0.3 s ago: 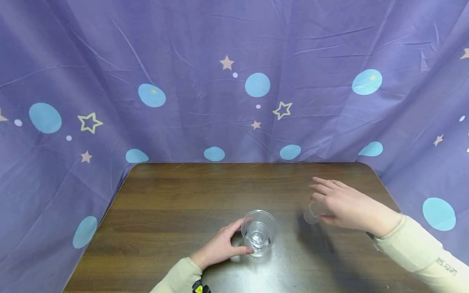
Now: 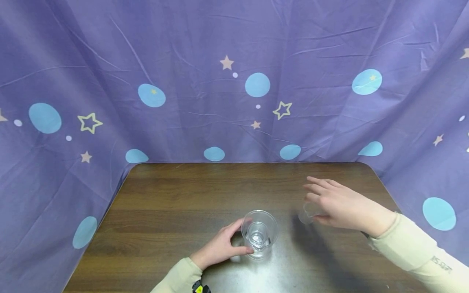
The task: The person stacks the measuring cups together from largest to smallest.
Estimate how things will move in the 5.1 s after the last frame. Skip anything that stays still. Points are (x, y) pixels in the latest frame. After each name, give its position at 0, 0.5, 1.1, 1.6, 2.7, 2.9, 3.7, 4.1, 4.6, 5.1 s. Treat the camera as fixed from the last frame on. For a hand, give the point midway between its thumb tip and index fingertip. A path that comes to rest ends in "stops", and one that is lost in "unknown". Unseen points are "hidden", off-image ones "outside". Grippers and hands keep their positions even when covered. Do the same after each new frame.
small clear plastic measuring cup: (310, 211) (304, 209) (296, 209) (289, 209) (270, 216) (268, 217) (262, 224) (260, 226) (258, 229) (257, 232)
right hand: (307, 212) (301, 210) (293, 210) (285, 210) (268, 217) (266, 219) (260, 223) (259, 225) (255, 228) (254, 228)

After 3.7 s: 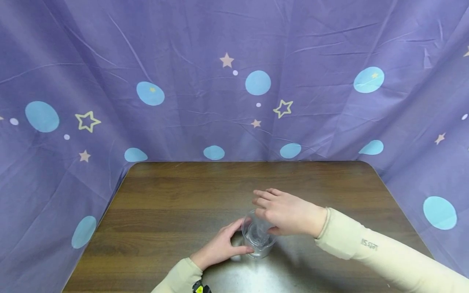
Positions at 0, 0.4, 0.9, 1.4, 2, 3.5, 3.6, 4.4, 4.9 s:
small clear plastic measuring cup: (262, 224) (260, 226) (258, 229) (257, 231) stops

